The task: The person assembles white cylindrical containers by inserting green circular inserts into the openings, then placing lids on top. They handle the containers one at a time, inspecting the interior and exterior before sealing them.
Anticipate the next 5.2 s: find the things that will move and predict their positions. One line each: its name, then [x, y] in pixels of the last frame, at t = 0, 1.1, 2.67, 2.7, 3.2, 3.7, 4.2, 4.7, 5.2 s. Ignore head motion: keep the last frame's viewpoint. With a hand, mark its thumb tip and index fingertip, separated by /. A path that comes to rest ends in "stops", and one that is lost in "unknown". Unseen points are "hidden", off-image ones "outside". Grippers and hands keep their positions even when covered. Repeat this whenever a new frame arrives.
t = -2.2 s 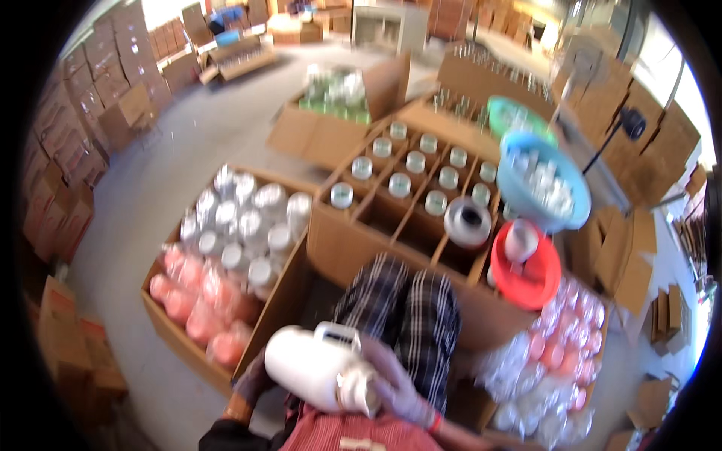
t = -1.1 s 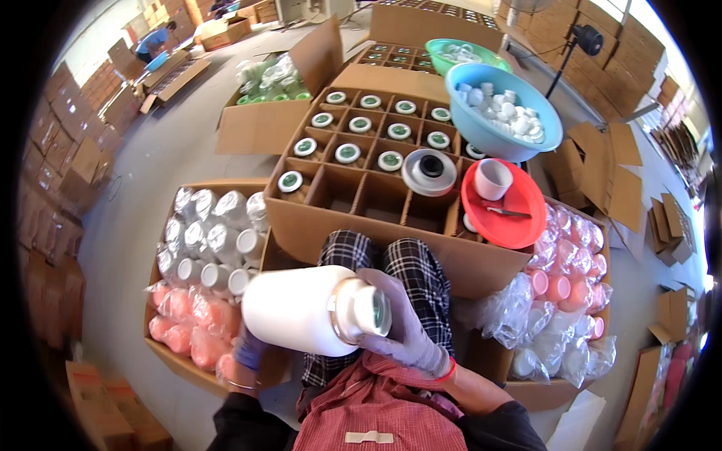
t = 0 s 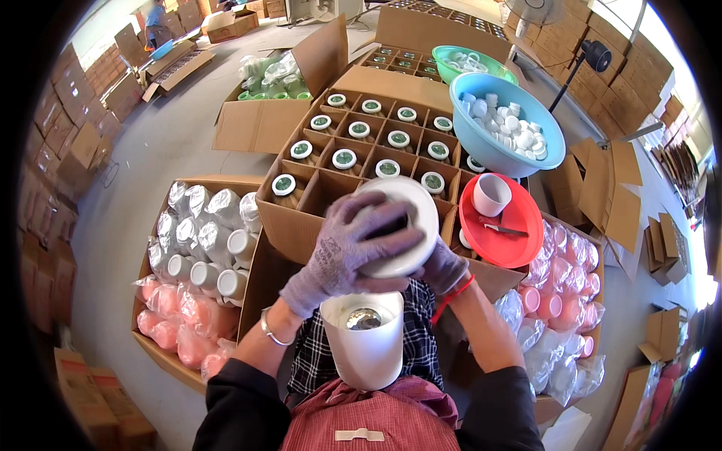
white thermos jug: [363, 341] [400, 364] [415, 338] [413, 337] [408, 328] [323, 294] [323, 293] [316, 306] [326, 289]
round white thermos base with black center: [390, 227] [449, 351] [466, 342] [464, 342] [451, 316] [357, 278] [360, 278] [359, 307] [366, 274]
red-handled pliers: [494, 228] [494, 228] [494, 228] [494, 228] [494, 228] [488, 222] [498, 218] [395, 322] [416, 270]
left hand: [403, 276]/[413, 224] [375, 338]/[378, 330] [398, 339]/[406, 326] [399, 340]/[407, 327] [353, 298]/[363, 284] [270, 268]/[273, 264] [279, 266]/[284, 261] [309, 277]/[311, 271] [271, 260]/[279, 252]
right hand: [398, 238]/[381, 207] [441, 354]/[453, 322] [455, 296]/[438, 287] [456, 293]/[437, 286] [437, 330]/[431, 281] [488, 234]/[493, 222] [483, 217]/[479, 211] [388, 311]/[383, 311] [415, 277]/[417, 265]

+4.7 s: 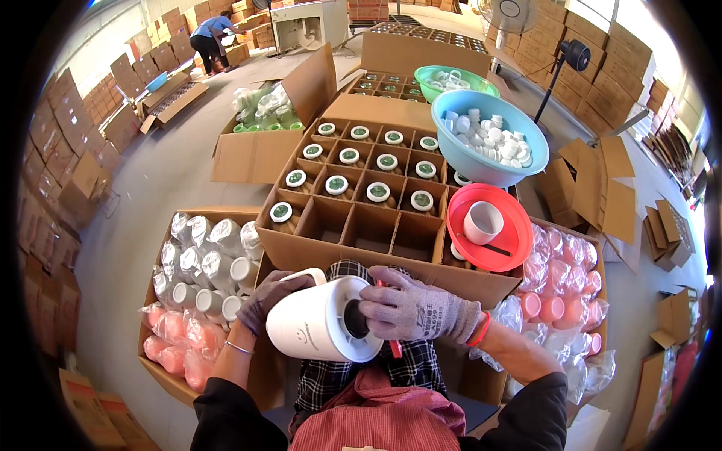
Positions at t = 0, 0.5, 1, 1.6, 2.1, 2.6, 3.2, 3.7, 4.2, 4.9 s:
white thermos jug: [316, 321] [324, 306] [301, 320] [308, 247] [320, 254] [318, 269] [328, 279] [313, 276] [319, 253] [380, 335]
round white thermos base with black center: [357, 319] [362, 291] [306, 290] hidden hidden hidden hidden hidden hidden [400, 375]
white cup lid: [483, 222] [483, 222] [483, 222] [483, 222] [483, 222] [483, 222] [483, 222] [483, 222] [432, 245] [374, 255]
red-handled pliers: [391, 333] [409, 282] [490, 247] stops
small white stopper: hidden hidden hidden [479, 140] [405, 262] [402, 295] [406, 304] [391, 310] [407, 262] hidden
left hand: [310, 296]/[311, 291] [273, 281]/[280, 274] [272, 312]/[274, 296] [299, 285]/[314, 276] [332, 303]/[334, 284] [328, 315]/[337, 300] [343, 319]/[354, 311] [320, 320]/[329, 306] [330, 301]/[341, 294] [347, 318]/[350, 291]
right hand: [385, 323]/[379, 323] [408, 289]/[410, 278] [513, 170]/[516, 164] [482, 143]/[481, 131] [365, 281]/[413, 225] [371, 306]/[404, 244] [372, 308]/[410, 262] [394, 307]/[402, 272] [440, 266]/[446, 235] [382, 233]/[369, 246]

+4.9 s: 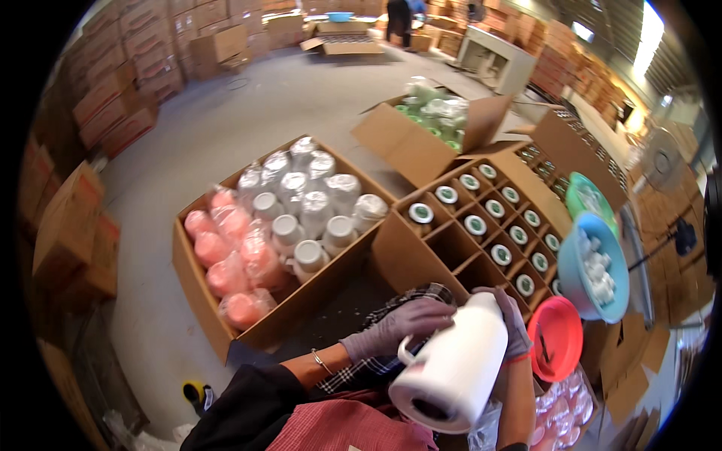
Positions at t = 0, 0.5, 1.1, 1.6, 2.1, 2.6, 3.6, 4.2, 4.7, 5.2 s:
white thermos jug: [453, 370] [408, 370] [413, 388] [413, 388] [413, 388] [401, 391] [269, 287] [289, 285] stops
white thermos jug: [312, 274] [312, 274] [312, 274] [312, 274] [312, 274] [312, 274] [312, 274] [311, 264] [303, 254] [310, 238]
white cup lid: [485, 306] [448, 335] [458, 346] [458, 346] [458, 346] hidden hidden hidden hidden hidden
white cup lid: [309, 256] [309, 256] [309, 256] [309, 256] [309, 256] [309, 256] [309, 256] [307, 249] [480, 277] [568, 336]
clear plastic bag: [315, 211] [315, 207] [458, 209] [497, 258] [450, 338] [412, 374] [273, 279] [292, 282] stops
left hand: [429, 339]/[450, 320] [318, 228]/[314, 224] [404, 182]/[436, 184] [443, 274]/[453, 275] [365, 351]/[375, 349] [374, 358]/[380, 349] [272, 313]/[273, 310] [309, 269]/[317, 239] [315, 253]/[316, 235] [294, 233]/[299, 205]
right hand: [497, 292]/[477, 293] [448, 342]/[442, 323] [486, 218]/[470, 217] [489, 306]/[502, 285] [424, 416]/[426, 410] [400, 444]/[398, 438] [393, 320]/[393, 308] [388, 320]/[390, 312] [461, 306]/[473, 302] [559, 341]/[571, 332]

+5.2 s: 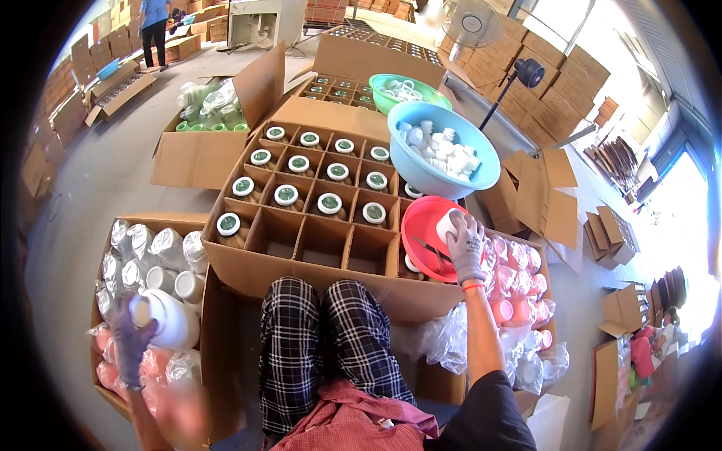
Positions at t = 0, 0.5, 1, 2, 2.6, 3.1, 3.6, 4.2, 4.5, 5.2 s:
white thermos jug: [167, 321] [305, 345] [325, 362] [270, 317] [261, 295] [290, 308] [304, 321] [302, 300] [317, 297] [331, 378]
left hand: [154, 328]/[137, 302] [322, 360]/[277, 302] [323, 379]/[299, 299] [339, 350]/[326, 302] [334, 351]/[339, 316] [313, 338]/[261, 259] [304, 339]/[249, 254] [302, 377]/[278, 303] [338, 375]/[344, 327] [275, 322]/[282, 304]
right hand: [448, 234]/[454, 219] [313, 392]/[314, 299] unknown

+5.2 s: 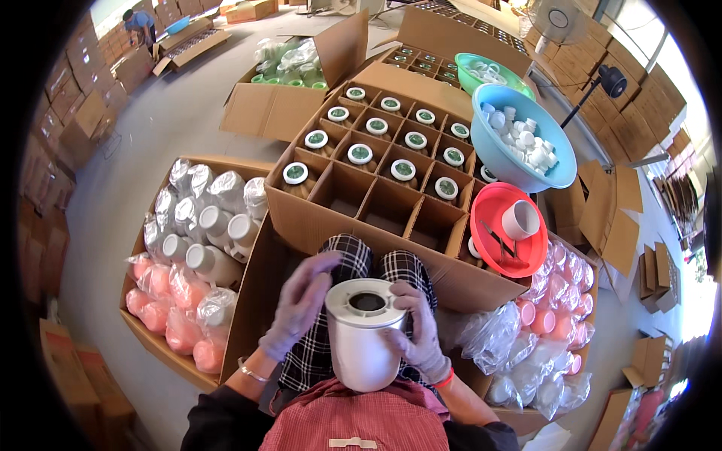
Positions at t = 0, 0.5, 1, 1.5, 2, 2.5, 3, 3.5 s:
white thermos jug: [365, 347] [370, 347] [367, 345] [373, 330] [378, 290] [376, 300] [367, 313] [346, 327]
round white thermos base with black center: [367, 302] [375, 301] [370, 299] [431, 200] stops
left hand: [324, 278]/[337, 261] [330, 285]/[348, 273] [341, 322]/[353, 281] [362, 303]/[377, 274] [363, 313]/[372, 282] [366, 303]/[377, 278] [372, 305]/[382, 280] [349, 309]/[358, 266]
right hand: [380, 331]/[396, 304] [414, 317]/[414, 300] [409, 316]/[410, 275] [443, 180]/[442, 171] [540, 159]/[544, 147] [299, 172]/[301, 155] [298, 199]/[295, 176] [300, 186]/[293, 166]

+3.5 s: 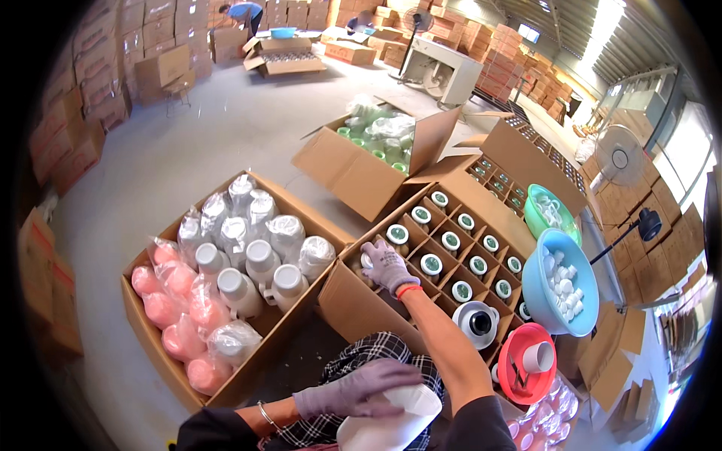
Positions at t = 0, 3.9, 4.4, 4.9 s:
white thermos jug: [389, 421] [387, 439] [389, 437] [352, 401]
right hand: [365, 270]/[365, 248] [388, 450]/[424, 404] outside/[425, 421] [398, 449]/[424, 411]

